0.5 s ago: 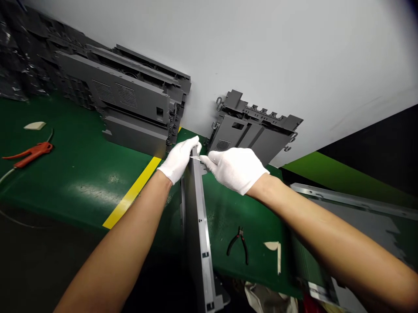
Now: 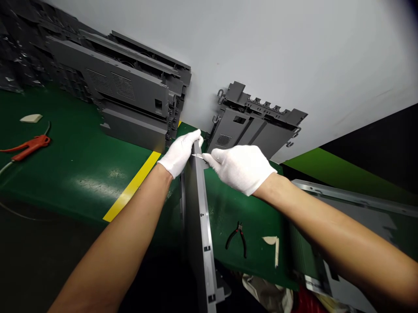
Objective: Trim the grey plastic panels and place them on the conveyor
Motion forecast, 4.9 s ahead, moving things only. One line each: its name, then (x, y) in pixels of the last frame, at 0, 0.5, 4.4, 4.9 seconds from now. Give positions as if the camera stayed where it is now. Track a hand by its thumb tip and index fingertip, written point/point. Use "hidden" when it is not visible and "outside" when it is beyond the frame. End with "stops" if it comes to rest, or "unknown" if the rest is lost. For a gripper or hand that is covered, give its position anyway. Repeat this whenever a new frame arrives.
grey plastic panel: (369, 228) (369, 228) (393, 254) (291, 238)
small trimming knife: (201, 156) (228, 167) (262, 234) (262, 234)
left hand: (200, 131)/(199, 146) (208, 153)/(204, 148) (371, 222)/(356, 212) unknown
right hand: (205, 157)/(220, 163) (236, 169)/(242, 191) unknown

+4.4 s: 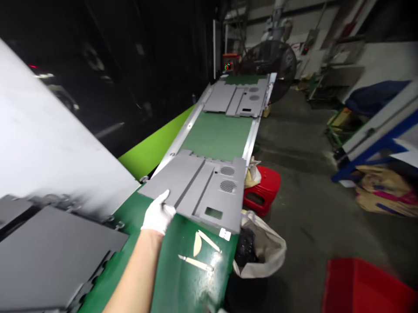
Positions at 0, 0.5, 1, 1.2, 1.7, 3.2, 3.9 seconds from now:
grey plastic panel: (197, 189) (171, 301) outside outside outside hidden outside

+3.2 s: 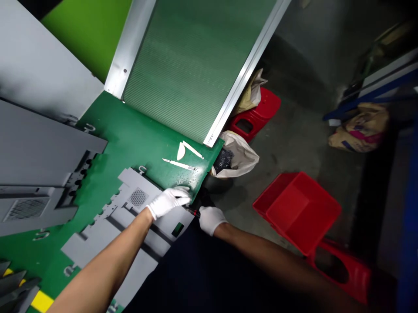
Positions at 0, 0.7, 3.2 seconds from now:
grey plastic panel: hidden (143, 219) (125, 232)
red and black cutting pliers: (195, 213) (205, 204) (152, 179)
right hand: (203, 219)/(203, 217) (205, 208)/(208, 209) (149, 179)/(160, 184)

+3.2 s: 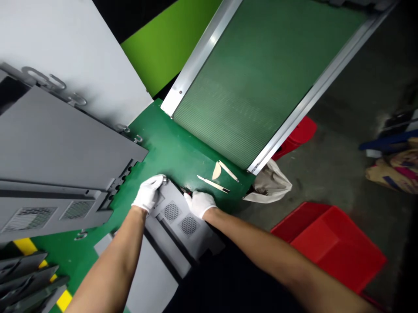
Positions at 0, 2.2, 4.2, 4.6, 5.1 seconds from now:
grey plastic panel: (163, 248) hidden (154, 261) (157, 266) (157, 252)
red and black cutting pliers: (188, 193) (230, 222) (220, 235) (217, 232) (229, 230)
right hand: (187, 193)/(195, 198) (230, 223)/(239, 227) (213, 237)/(223, 239) (213, 235)/(222, 239) (227, 231)/(229, 245)

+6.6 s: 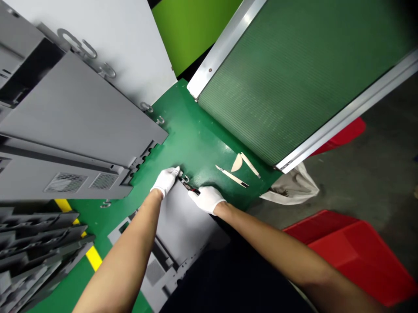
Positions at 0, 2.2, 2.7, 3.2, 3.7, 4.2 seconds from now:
grey plastic panel: (167, 239) (199, 220) (163, 273) outside hidden hidden
small trimming knife: (233, 177) (233, 177) (233, 177) (221, 174) outside outside
red and black cutting pliers: (193, 190) (251, 212) (231, 202) (213, 209) stops
left hand: (182, 167)/(182, 176) (257, 162)/(246, 161) unknown
right hand: (189, 192)/(199, 197) (257, 217)/(255, 229) (236, 208)/(240, 209) (228, 178)/(225, 178) unknown

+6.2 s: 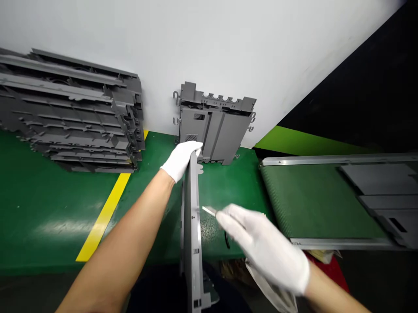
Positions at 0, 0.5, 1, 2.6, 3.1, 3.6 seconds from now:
grey plastic panel: (192, 235) (202, 206) (196, 205) hidden (291, 182) (304, 272)
small trimming knife: (212, 212) (197, 155) (198, 157) hidden (311, 234) (237, 201)
right hand: (218, 215)/(231, 238) (199, 153)/(209, 163) (202, 157)/(214, 163) unknown

